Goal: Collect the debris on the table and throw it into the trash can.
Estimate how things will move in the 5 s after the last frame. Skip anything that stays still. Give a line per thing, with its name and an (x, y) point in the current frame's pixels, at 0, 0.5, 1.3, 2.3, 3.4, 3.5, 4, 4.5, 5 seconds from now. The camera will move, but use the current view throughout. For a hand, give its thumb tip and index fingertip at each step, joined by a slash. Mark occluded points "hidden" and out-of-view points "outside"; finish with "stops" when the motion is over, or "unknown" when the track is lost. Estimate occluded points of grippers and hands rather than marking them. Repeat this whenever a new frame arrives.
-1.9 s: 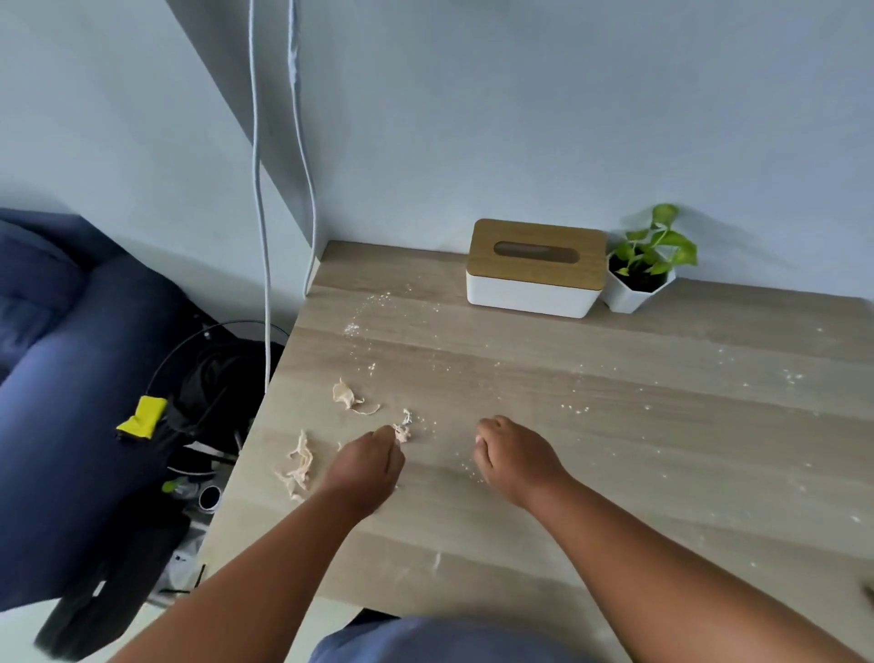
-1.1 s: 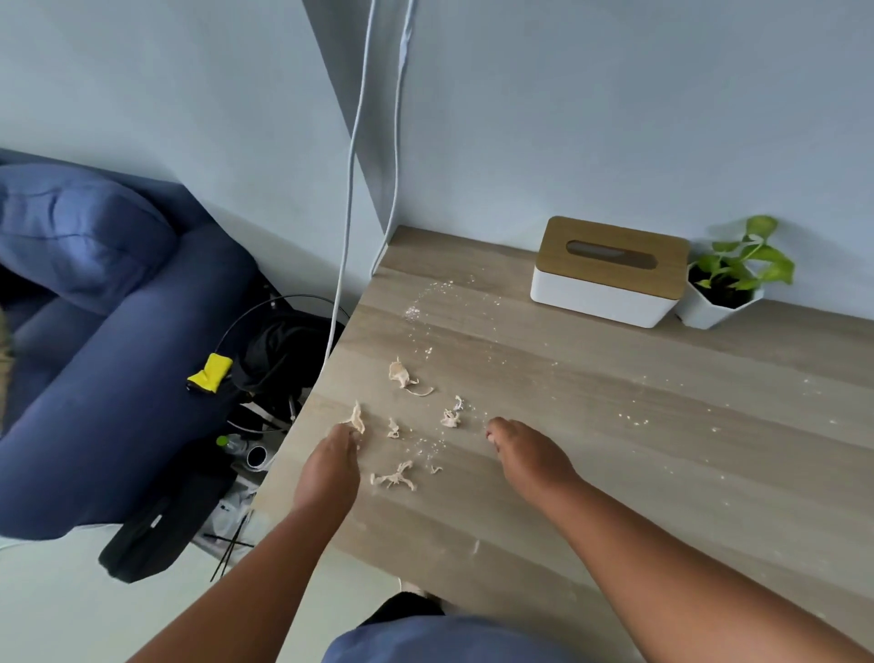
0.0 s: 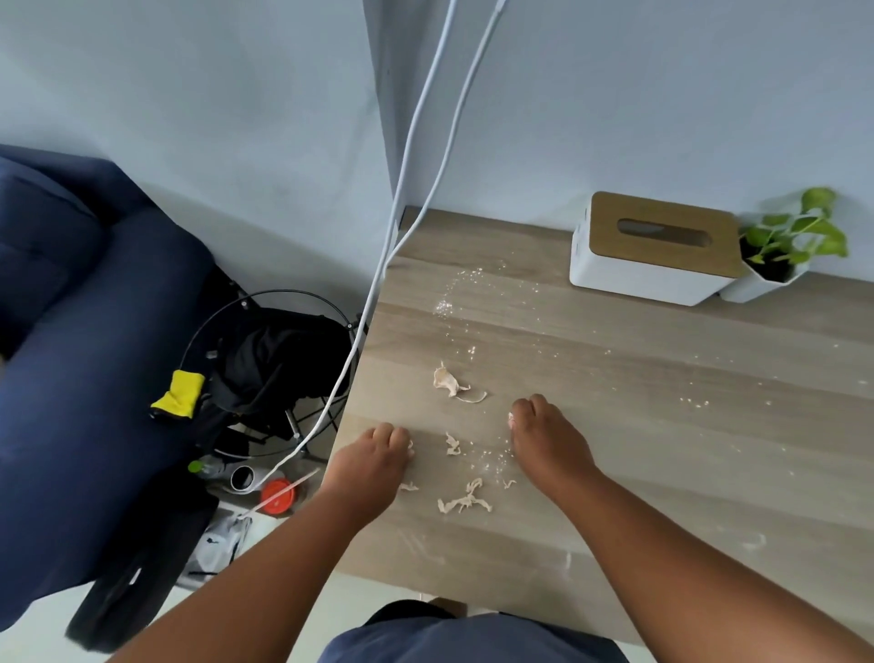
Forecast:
long crumpled beige scrap: (410, 454) (404, 483) hidden hidden (398, 474) (398, 474) (398, 474) (400, 475) hidden
branched beige scrap: (466, 500) (466, 500) (465, 493) (539, 473) hidden hidden hidden hidden hidden
left hand: (403, 455)/(393, 452) (395, 440)/(405, 429) (456, 445)/(447, 440) (423, 454)/(414, 455) (384, 414)/(381, 427) (392, 419)/(374, 443) (388, 435)/(371, 456) (407, 469)/(383, 461) (405, 464)/(388, 467)
right hand: (521, 426)/(522, 422) (510, 467)/(500, 459) (480, 516)/(484, 505) (554, 482)/(542, 464) (536, 485)/(556, 491) (528, 479)/(555, 486) (521, 477)/(539, 476) (508, 490)/(522, 477) (520, 465)/(526, 472)

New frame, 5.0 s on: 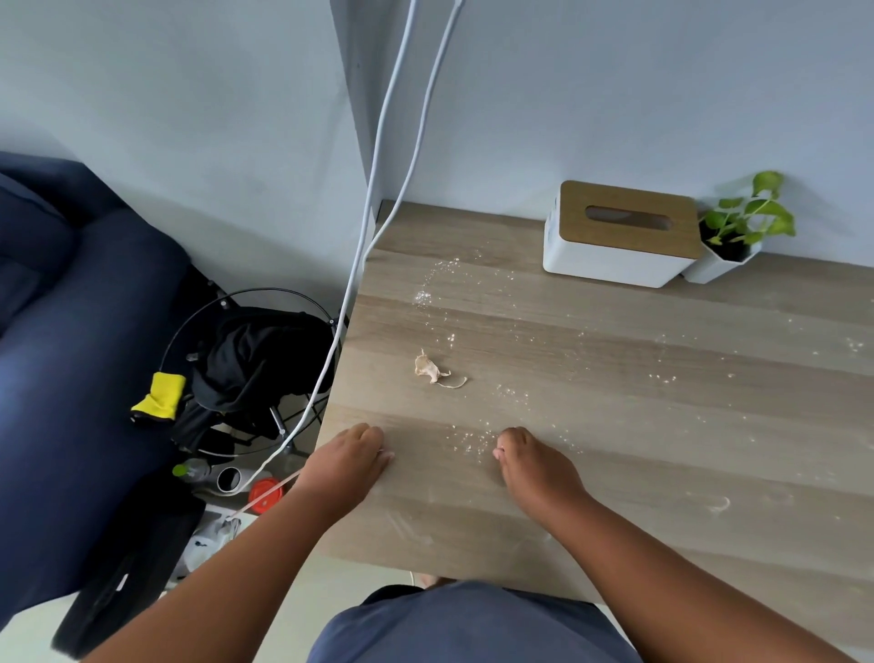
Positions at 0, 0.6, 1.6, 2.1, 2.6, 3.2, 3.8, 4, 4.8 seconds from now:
beige scrap with a curled string: (429, 368) (429, 368) (435, 364) (437, 390) (437, 394) (434, 390) (456, 405) (489, 410) hidden
left hand: (390, 449)/(373, 452) (389, 391)/(395, 387) (428, 373)/(428, 369) (429, 388)/(401, 400) (440, 404)/(439, 384) (429, 392)/(425, 391) (457, 403)/(442, 410) (489, 419)/(484, 419) (814, 654)/(767, 657)
right hand: (501, 444)/(507, 451) (535, 450)/(524, 449) (545, 424)/(534, 425) (537, 437)/(548, 448) (553, 468)/(567, 482) (563, 474)/(585, 495) (590, 467)/(607, 488) (628, 476)/(642, 501) outside

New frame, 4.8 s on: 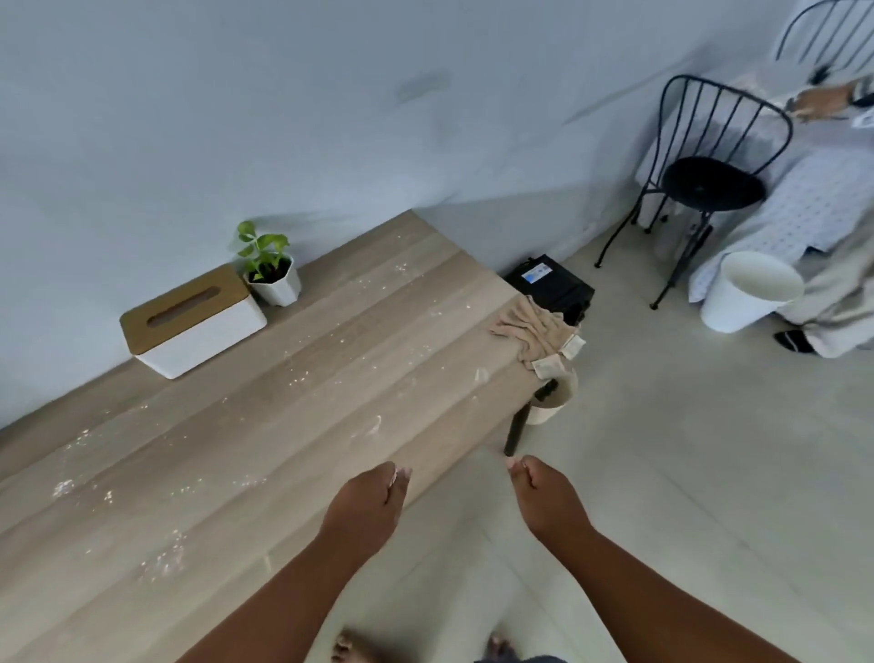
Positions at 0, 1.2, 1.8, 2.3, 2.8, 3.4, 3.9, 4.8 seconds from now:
beige scrap with a curled string: hidden hidden hidden hidden (582, 384) (546, 387) hidden hidden
left hand: (405, 468)/(382, 498) (609, 380)/(598, 391) (627, 344)/(627, 357) (618, 356)/(628, 365) (579, 380)/(579, 376) (545, 383)/(545, 381) (544, 382)/(540, 382) (596, 358)/(595, 360)
right hand: (512, 459)/(521, 490) (673, 381)/(681, 406) (665, 340)/(681, 359) (642, 353)/(658, 372) (606, 379)/(609, 384) (569, 374)/(565, 375) (570, 368)/(567, 370) (615, 355)/(609, 354)

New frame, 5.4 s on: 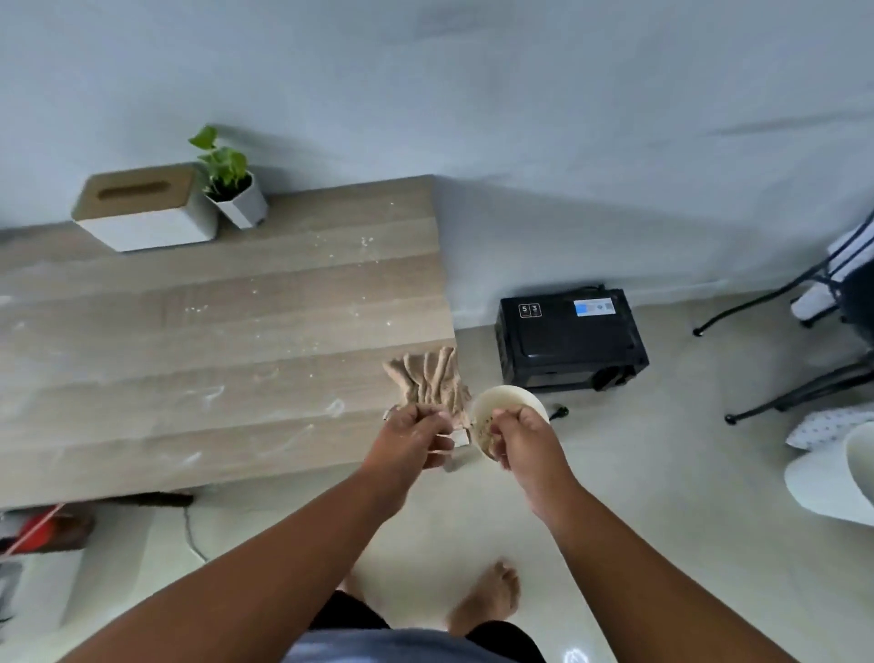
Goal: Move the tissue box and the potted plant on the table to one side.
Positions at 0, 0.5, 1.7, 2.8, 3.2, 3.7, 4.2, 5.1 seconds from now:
green plant in a white pot: (235, 191) (235, 191) (235, 191) (235, 191) (231, 192) (231, 190) (274, 178) (359, 157)
left hand: (446, 423)/(446, 423) (211, 408)/(215, 411) (155, 265)/(150, 254) (182, 197)/(178, 176) (179, 195)/(176, 172) stops
right hand: (499, 418)/(491, 425) (315, 399)/(313, 405) (210, 267)/(221, 259) (209, 214)/(258, 182) (210, 208)/(251, 181) (218, 209)/(248, 173) (255, 202)/(288, 168) (337, 175)/(368, 147)

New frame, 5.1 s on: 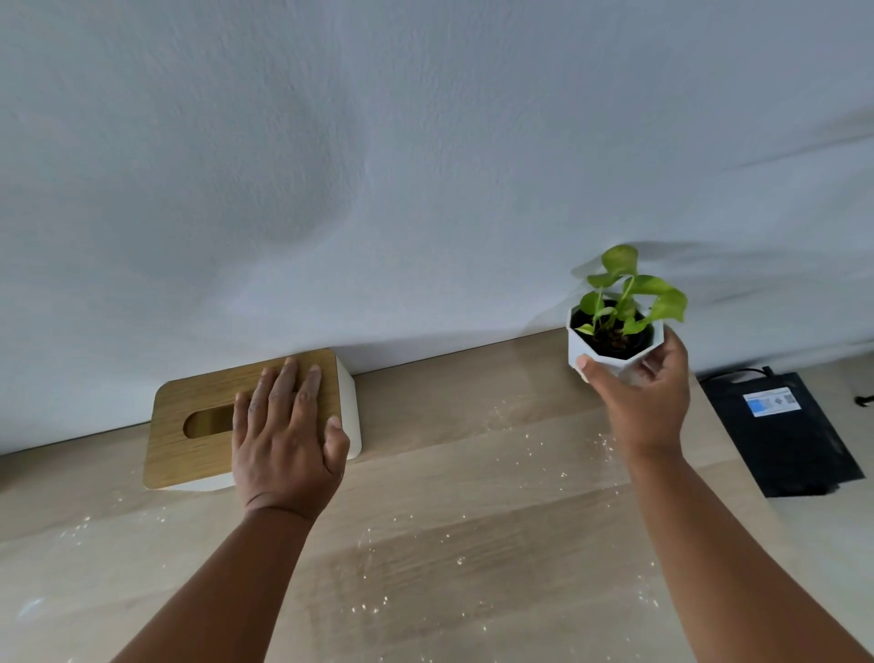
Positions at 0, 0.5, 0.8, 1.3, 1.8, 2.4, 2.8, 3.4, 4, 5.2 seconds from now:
green plant in a white pot: (617, 325) (641, 323) stops
white tissue box with a wooden lid: (250, 420) (250, 420) (250, 420) (250, 420) (250, 420) (250, 420) (250, 420) (253, 420) (300, 414) (512, 361)
left hand: (327, 418)/(308, 373) (327, 417)/(308, 372) (328, 417)/(308, 372) (328, 418)/(308, 374) (328, 418)/(309, 374) (327, 416)/(310, 368) (262, 392)/(266, 365) (208, 480)/(160, 427) (248, 478)/(200, 420) (483, 417)/(438, 366)
right hand: (581, 358)/(642, 314) (604, 356)/(668, 320) (607, 355)/(671, 320) (608, 354)/(666, 321) (601, 365)/(663, 324) (535, 427)/(609, 391) (379, 459)/(424, 401) (281, 470)/(333, 397) (331, 467)/(373, 400) (577, 395)/(611, 343)

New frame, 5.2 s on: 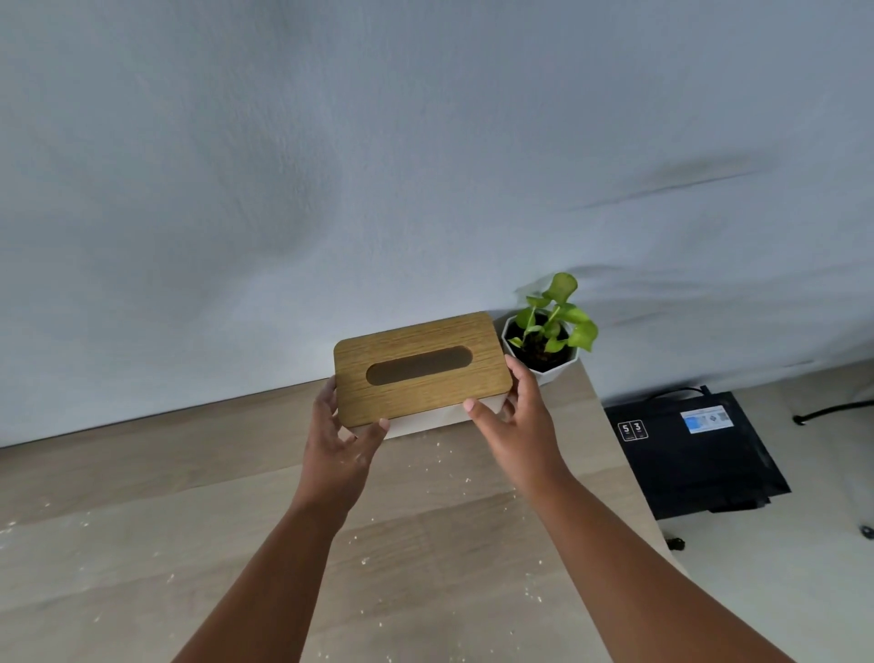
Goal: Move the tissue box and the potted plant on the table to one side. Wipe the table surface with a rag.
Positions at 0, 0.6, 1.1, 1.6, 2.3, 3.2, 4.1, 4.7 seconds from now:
left hand: (383, 423)/(345, 377) (377, 425)/(343, 386) (361, 528)/(333, 490) outside outside outside outside outside
right hand: (467, 403)/(504, 357) (473, 410)/(509, 360) (511, 508)/(529, 462) outside outside outside/(634, 632) outside outside/(603, 638)

